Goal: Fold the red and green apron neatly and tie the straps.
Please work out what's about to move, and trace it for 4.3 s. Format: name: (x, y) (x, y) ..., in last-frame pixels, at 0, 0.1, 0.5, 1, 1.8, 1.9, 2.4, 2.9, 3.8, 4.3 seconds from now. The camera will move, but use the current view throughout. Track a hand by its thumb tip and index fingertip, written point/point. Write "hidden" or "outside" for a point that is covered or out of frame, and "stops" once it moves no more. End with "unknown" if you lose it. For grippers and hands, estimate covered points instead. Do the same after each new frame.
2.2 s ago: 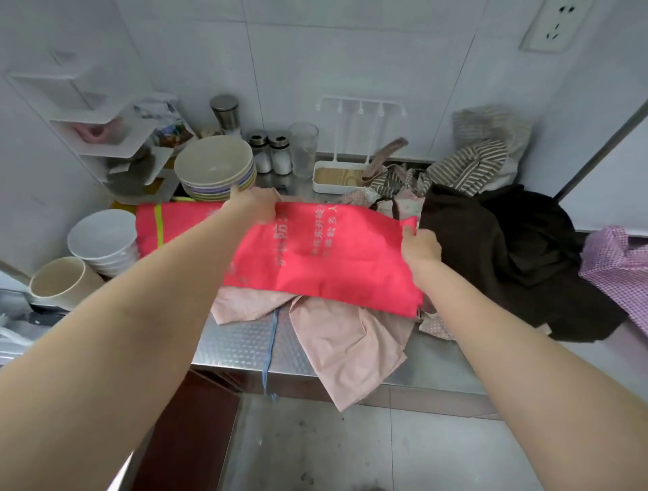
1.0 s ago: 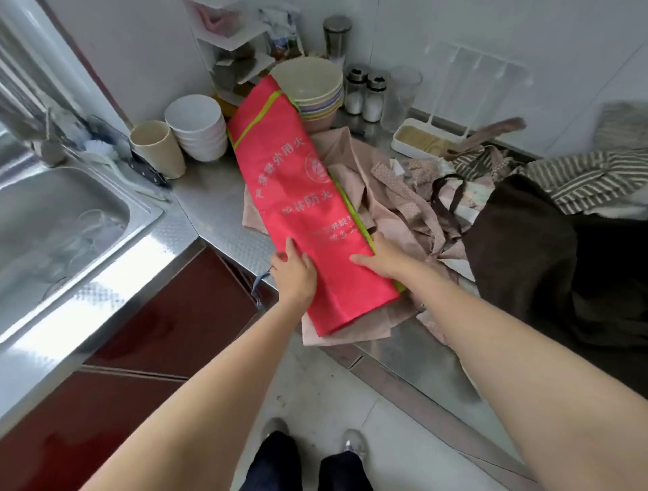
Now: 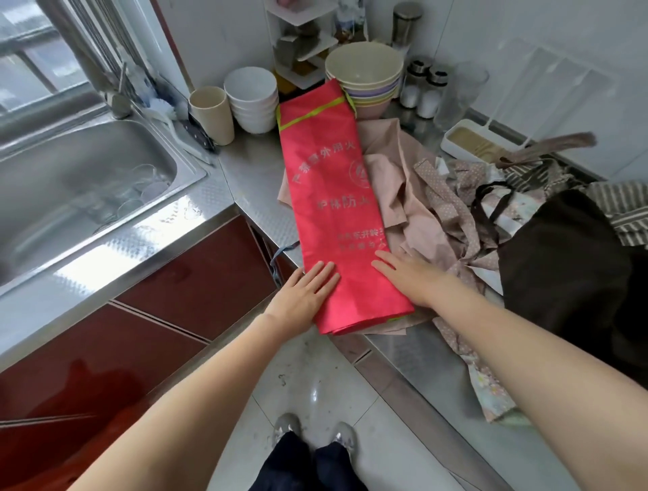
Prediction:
red and green apron: (336, 208) (335, 207) (331, 202) (329, 192) (318, 200) (318, 200) (317, 197) (316, 197) (319, 192) (316, 188)
left hand: (317, 304)/(340, 269) (329, 311)/(347, 279) (344, 302)/(339, 269) (327, 285)/(334, 260) (316, 265)/(311, 264) (322, 266)/(309, 266) (315, 256)/(305, 245) (326, 280)/(323, 260) (287, 244)/(285, 258) (303, 234)/(283, 214)
right hand: (396, 271)/(370, 255) (408, 284)/(371, 258) (372, 303)/(367, 273) (387, 269)/(389, 266) (360, 281)/(339, 233) (353, 290)/(330, 231) (346, 269)/(353, 262) (347, 251)/(355, 246) (346, 242)/(355, 245) (351, 226)/(353, 221)

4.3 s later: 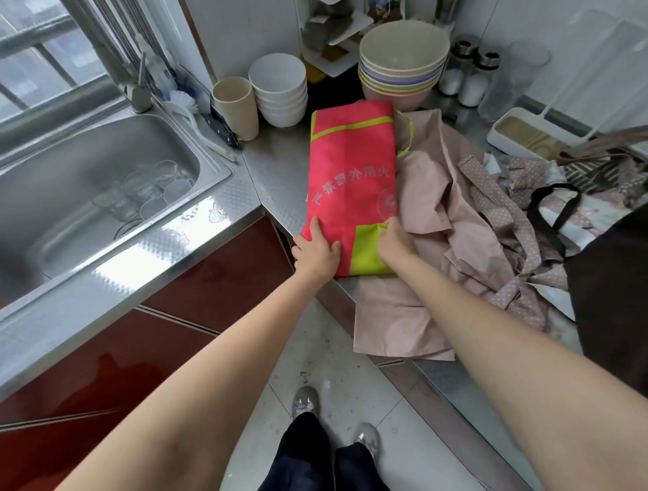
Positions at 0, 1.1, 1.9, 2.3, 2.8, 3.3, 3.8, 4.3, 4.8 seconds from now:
red and green apron: (351, 190) (357, 189) (359, 195) (357, 197) (358, 206) stops
left hand: (337, 241)/(314, 218) (325, 221)/(317, 223) (329, 228)/(311, 209) (334, 275)/(337, 218) (325, 212)/(311, 234) (323, 207)/(306, 213) (318, 210)/(307, 213) (336, 223)/(345, 199) (328, 224)/(323, 217)
right hand: (390, 232)/(390, 225) (376, 238)/(392, 239) (401, 219)/(407, 218) (367, 272)/(381, 230) (390, 219)/(398, 232) (404, 223)/(396, 229) (380, 234)/(395, 230) (390, 226)/(383, 210) (381, 227)/(388, 213)

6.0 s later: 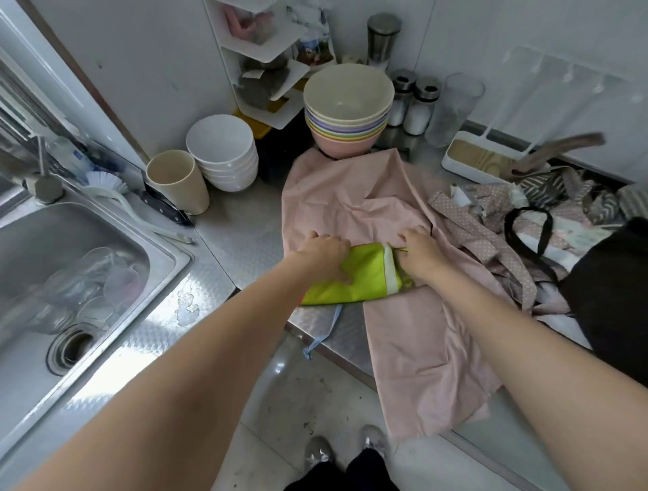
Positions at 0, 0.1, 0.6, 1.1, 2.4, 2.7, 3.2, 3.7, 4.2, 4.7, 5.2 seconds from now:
red and green apron: (354, 275) (353, 275) (379, 266) (371, 216) (307, 235) (321, 231) (334, 231) (338, 228) (336, 230) (343, 178) (378, 282)
left hand: (353, 277)/(344, 245) (350, 275)/(349, 243) (331, 268)/(369, 250) (366, 215)/(363, 179) (289, 217)/(316, 198) (299, 220)/(329, 199) (313, 213)/(350, 197) (319, 217)/(352, 198) (315, 222)/(341, 199) (338, 177)/(340, 164) (370, 265)/(385, 259)
right hand: (404, 252)/(399, 239) (403, 259)/(399, 255) (399, 213)/(409, 213) (459, 182)/(484, 190) (450, 86)/(452, 87) (505, 68)/(482, 64) (404, 217)/(407, 222) (420, 201)/(427, 210) (439, 157)/(428, 160) (375, 210)/(376, 236) (438, 232)/(452, 242)

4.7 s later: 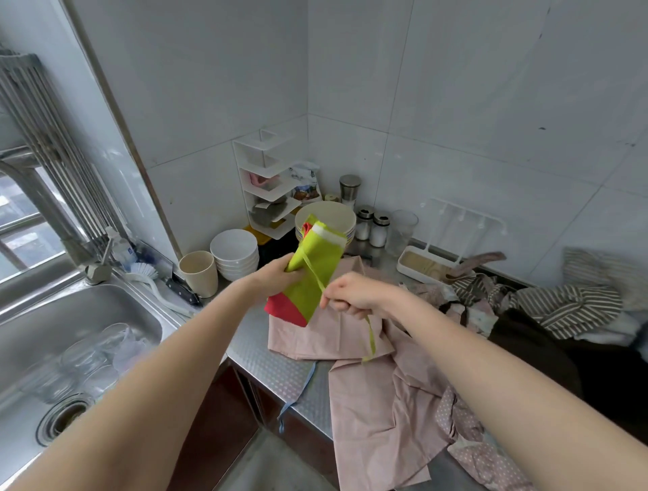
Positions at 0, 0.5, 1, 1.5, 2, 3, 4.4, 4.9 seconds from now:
red and green apron: (307, 273) (325, 340) (351, 326) (341, 325) (310, 306) (292, 294) (341, 390) (339, 389)
left hand: (305, 273)/(308, 265) (318, 327)/(332, 326) (345, 316)/(358, 308) (333, 318)/(347, 306) (300, 298)/(316, 275) (286, 282)/(272, 276) (332, 321)/(341, 325) (329, 335)/(340, 346)
right hand: (325, 293)/(324, 308) (366, 309)/(369, 314) (345, 272)/(340, 272) (371, 303)/(358, 288) (371, 289)/(383, 289) (345, 277)/(338, 289) (325, 343)/(327, 347) (323, 338)/(320, 345)

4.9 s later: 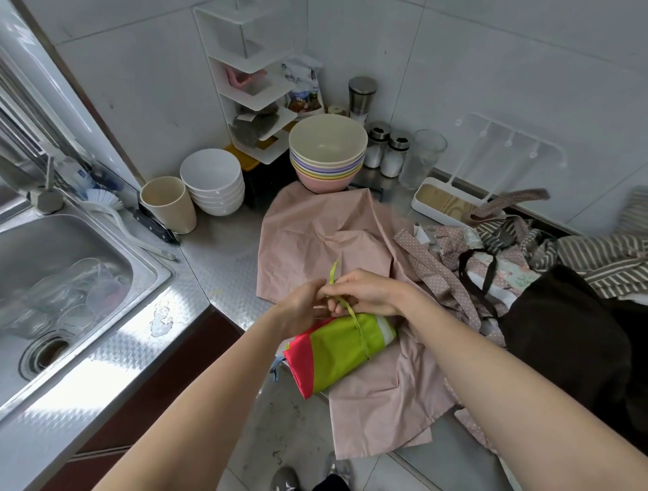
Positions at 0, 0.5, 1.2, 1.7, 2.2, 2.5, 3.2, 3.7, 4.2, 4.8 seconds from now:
red and green apron: (337, 349) (335, 345) (331, 346) (330, 349) (325, 354) (324, 356) (323, 359) (326, 357) (332, 364) (331, 363)
left hand: (328, 285)/(340, 301) (334, 291)/(347, 300) (337, 296)/(338, 293) (335, 297)/(327, 298) (324, 303)/(319, 299) (322, 296)/(326, 291) (311, 293)/(317, 290) (310, 282)/(315, 288) (315, 295)/(318, 294) (320, 279)/(319, 295)
right hand: (321, 292)/(317, 301) (330, 288)/(336, 298) (332, 286)/(334, 285) (335, 295)/(337, 291) (331, 297)/(328, 300) (331, 306)/(333, 308) (325, 311)/(324, 312) (338, 329)/(336, 330) (337, 323)/(345, 325) (326, 300)/(325, 306)

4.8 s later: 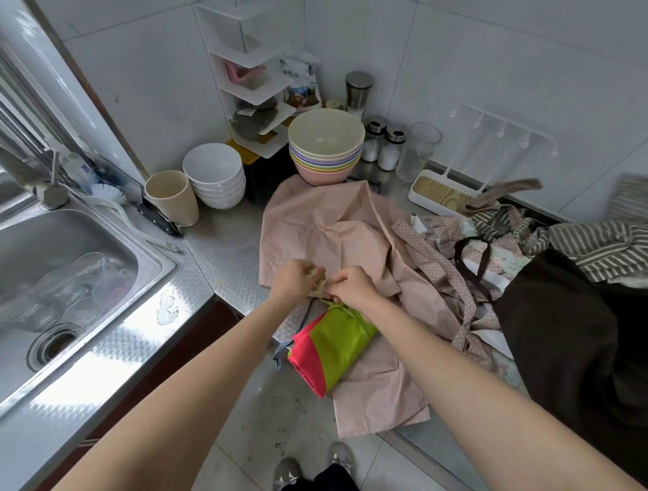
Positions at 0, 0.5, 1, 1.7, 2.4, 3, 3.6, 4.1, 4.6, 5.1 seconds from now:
left hand: (320, 267)/(319, 282) (345, 273)/(341, 274) (329, 291)/(330, 294) (336, 285)/(332, 292) (328, 287)/(321, 293) (315, 288)/(319, 290) (322, 274)/(324, 280) (328, 280)/(323, 278) (336, 289)/(334, 300) (328, 275)/(329, 287)
right hand: (326, 287)/(325, 292) (332, 288)/(324, 285) (331, 284)/(331, 277) (335, 287)/(334, 282) (344, 286)/(327, 284) (329, 285)/(332, 283) (333, 283)/(327, 279) (327, 283)/(324, 282) (335, 286)/(336, 286) (332, 273)/(329, 275)

